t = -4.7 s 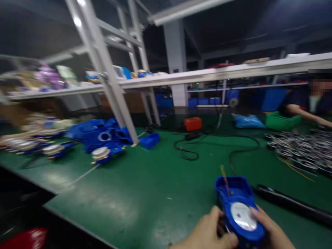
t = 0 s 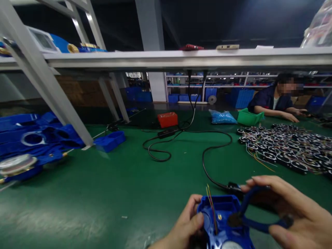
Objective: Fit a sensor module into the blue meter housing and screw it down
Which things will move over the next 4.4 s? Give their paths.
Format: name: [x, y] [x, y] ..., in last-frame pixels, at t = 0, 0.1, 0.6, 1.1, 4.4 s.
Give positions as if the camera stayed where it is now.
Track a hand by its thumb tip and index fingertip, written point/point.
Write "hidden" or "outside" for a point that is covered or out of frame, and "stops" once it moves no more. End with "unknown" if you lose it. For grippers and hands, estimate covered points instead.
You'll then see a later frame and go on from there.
blue water meter housing: [225, 230] [229, 238] [229, 232] [228, 230] [232, 238]
blue-handled pliers: [252, 212] [245, 207] [229, 193] [226, 192] outside
left hand: [203, 217]/[207, 206] [206, 216]/[209, 205] [206, 211]/[210, 200] [206, 210]/[210, 200] [197, 201]/[191, 176]
right hand: [268, 223]/[256, 181] [266, 221]/[253, 180] [241, 213]/[236, 178] [232, 212]/[226, 181] [277, 160]/[271, 146]

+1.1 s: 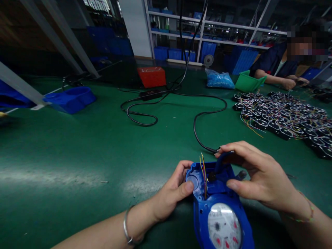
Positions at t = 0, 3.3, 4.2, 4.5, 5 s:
blue water meter housing: [218, 207] [225, 218] [225, 218] [225, 218] [217, 208]
blue-handled pliers: [224, 170] [327, 181] stops
black sensor module with wires: hidden [275, 124] [224, 188] [221, 184] [213, 181]
left hand: [193, 183]/[197, 169] [182, 179]/[176, 147] [197, 220]/[204, 212] [192, 207]/[199, 203] [191, 175]/[190, 167]
right hand: [224, 186]/[221, 153] [276, 129]/[272, 115] [224, 193]/[210, 172] [220, 194]/[210, 175] [210, 184]/[210, 168]

